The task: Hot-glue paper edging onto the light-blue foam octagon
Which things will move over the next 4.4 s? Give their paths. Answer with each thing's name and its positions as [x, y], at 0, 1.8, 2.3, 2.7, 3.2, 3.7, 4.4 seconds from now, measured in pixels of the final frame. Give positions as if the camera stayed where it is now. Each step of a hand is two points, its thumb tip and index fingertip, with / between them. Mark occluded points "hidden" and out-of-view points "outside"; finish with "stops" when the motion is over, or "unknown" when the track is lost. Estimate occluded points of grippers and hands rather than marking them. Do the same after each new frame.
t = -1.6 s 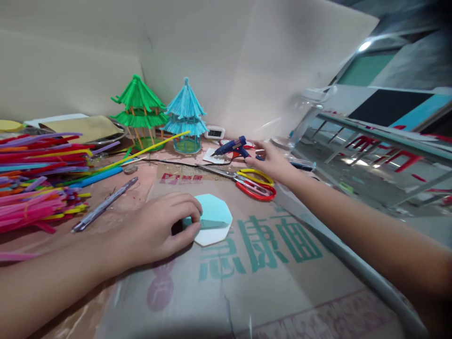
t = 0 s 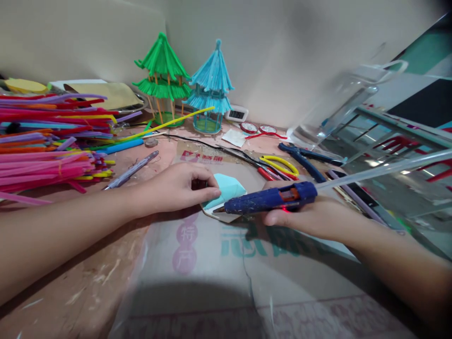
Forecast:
blue hot glue gun: [272, 200] [267, 203] [263, 204] [262, 204] [266, 202] [275, 198] [285, 194]
right hand: [258, 221]/[256, 211] [253, 227]/[251, 212] [248, 224]/[253, 212] [247, 228]/[255, 216] [250, 225]/[254, 215] [256, 217]/[249, 205] [270, 215]/[259, 203]

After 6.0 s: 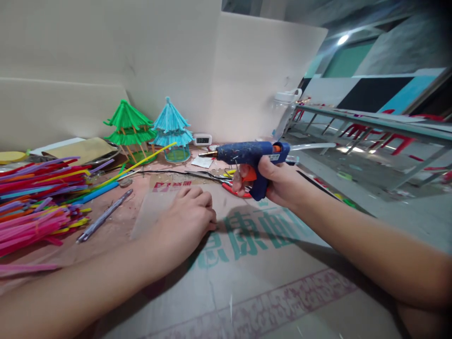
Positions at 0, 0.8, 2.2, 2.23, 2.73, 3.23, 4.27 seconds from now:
blue hot glue gun: [251, 157] [256, 156] [243, 167] [243, 167] [240, 173] [236, 196] [224, 202]
light-blue and white layered octagon: hidden [177, 202] [182, 215] [182, 215] [187, 214] stops
left hand: [217, 225]/[216, 229] [237, 218]/[241, 225] unknown
right hand: [261, 158]/[242, 175] [270, 155]/[247, 176] [248, 171]/[235, 185] [248, 171]/[235, 186] [243, 182]/[230, 192] [236, 209]/[229, 214] [214, 215]/[216, 212]

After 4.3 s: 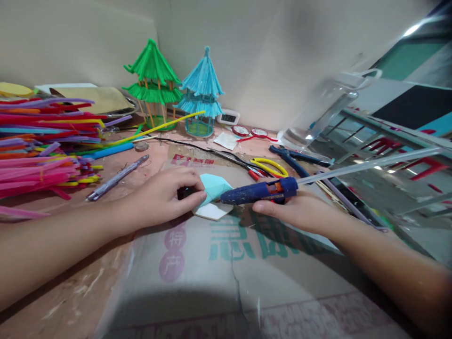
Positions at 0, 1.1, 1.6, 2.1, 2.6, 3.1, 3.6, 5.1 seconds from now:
blue hot glue gun: [260, 192] [264, 193] [264, 191] [266, 188] [272, 185] [274, 181] [274, 177] [271, 179]
left hand: [206, 194]/[202, 198] [206, 195]/[201, 200] [207, 195]/[201, 199] [207, 195]/[201, 199] [207, 195]/[200, 199] [205, 195]/[198, 201] [203, 196]/[193, 203] [202, 195]/[191, 202]
right hand: [247, 204]/[244, 201] [252, 208]/[247, 200] [251, 204]/[254, 196] [254, 200]/[254, 197] [258, 199]/[255, 193] [261, 194]/[257, 188] [263, 189]/[257, 184] [261, 187]/[263, 186]

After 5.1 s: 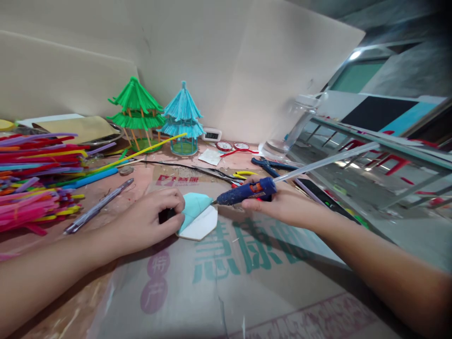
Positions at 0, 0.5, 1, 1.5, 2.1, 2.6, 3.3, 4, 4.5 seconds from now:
blue hot glue gun: [249, 192] [249, 192] [244, 204] [239, 206] [239, 206] [243, 200] [245, 201] [244, 202] [242, 203]
right hand: [240, 201]/[244, 199] [239, 203]/[240, 200] [235, 219]/[233, 210] [230, 219]/[229, 209] [230, 218]/[232, 210] [234, 211]/[235, 200] [235, 212]/[238, 211] [236, 216]/[235, 208] [235, 217]/[236, 214]

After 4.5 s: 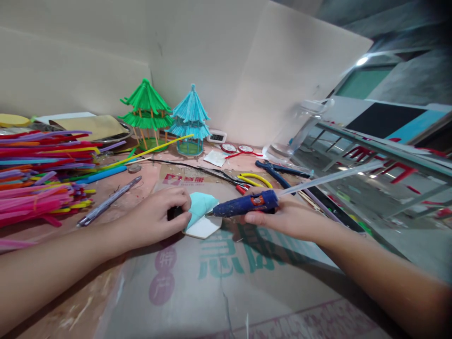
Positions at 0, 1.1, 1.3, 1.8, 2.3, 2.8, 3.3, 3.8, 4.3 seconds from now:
blue hot glue gun: [247, 204] [245, 204] [248, 201] [252, 196] [254, 192] [255, 192] [256, 194] [258, 199] [243, 215]
right hand: [241, 218]/[241, 215] [237, 216]/[240, 209] [240, 211]/[243, 209] [244, 206]/[247, 207] [246, 201]/[247, 201] [248, 202]/[245, 198] [249, 204]/[247, 200] [251, 211]/[249, 203] [233, 233]/[232, 217]

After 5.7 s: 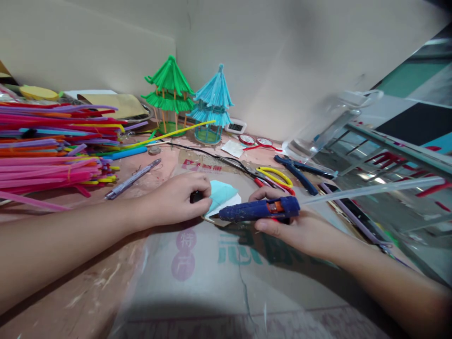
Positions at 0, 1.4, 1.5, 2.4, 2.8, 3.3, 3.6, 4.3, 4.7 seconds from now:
blue hot glue gun: [260, 210] [265, 211] [265, 211] [276, 210] [263, 209] [258, 209] [261, 206] [271, 199] [276, 196]
right hand: [250, 221]/[250, 209] [255, 223]/[251, 210] [256, 224]/[254, 210] [266, 225]/[265, 214] [256, 223]/[253, 212] [249, 221]/[248, 206] [252, 218]/[253, 209] [262, 209]/[266, 209] [267, 205]/[267, 202]

